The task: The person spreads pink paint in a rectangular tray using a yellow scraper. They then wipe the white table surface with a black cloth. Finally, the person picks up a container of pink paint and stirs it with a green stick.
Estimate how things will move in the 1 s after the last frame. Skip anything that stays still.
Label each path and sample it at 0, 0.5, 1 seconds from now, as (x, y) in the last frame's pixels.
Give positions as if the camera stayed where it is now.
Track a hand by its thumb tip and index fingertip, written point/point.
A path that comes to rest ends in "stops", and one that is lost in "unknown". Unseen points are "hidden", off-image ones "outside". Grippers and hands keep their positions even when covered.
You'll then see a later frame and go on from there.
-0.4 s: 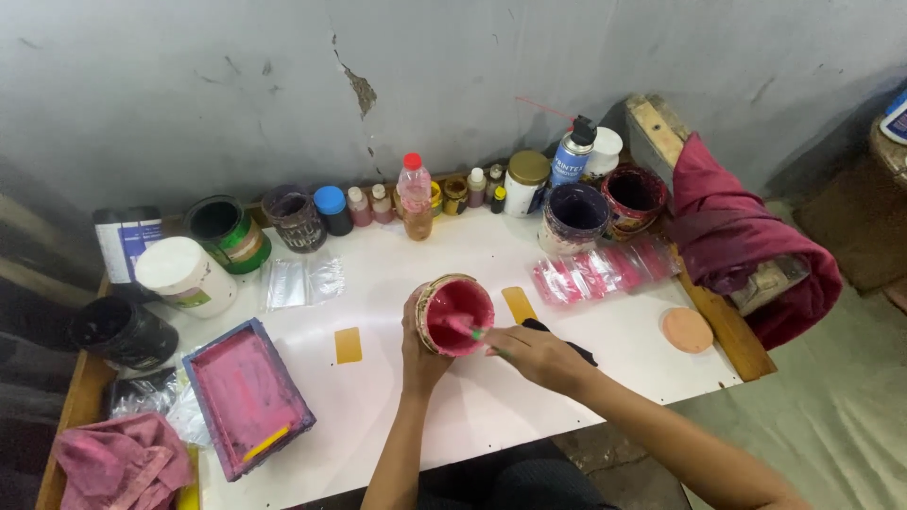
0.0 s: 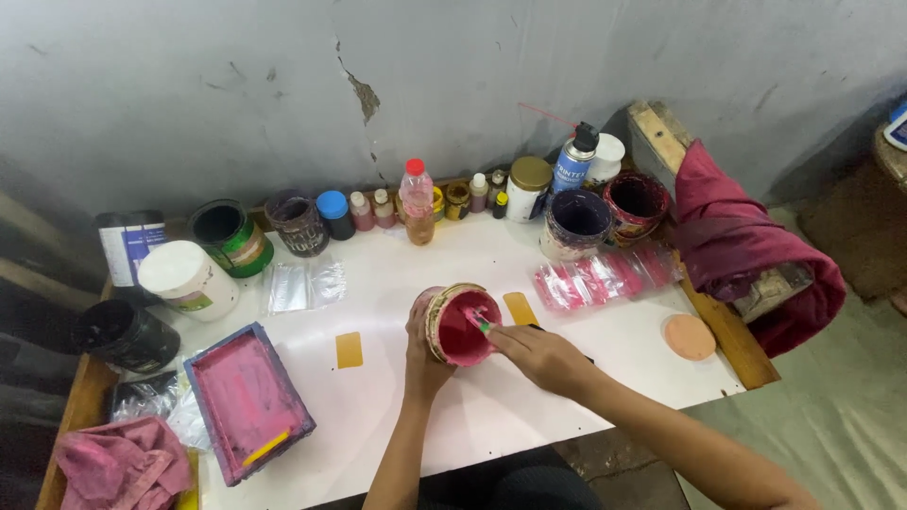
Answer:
right hand: (501, 351)/(488, 338) (495, 337)/(493, 336) (516, 335)/(501, 328)

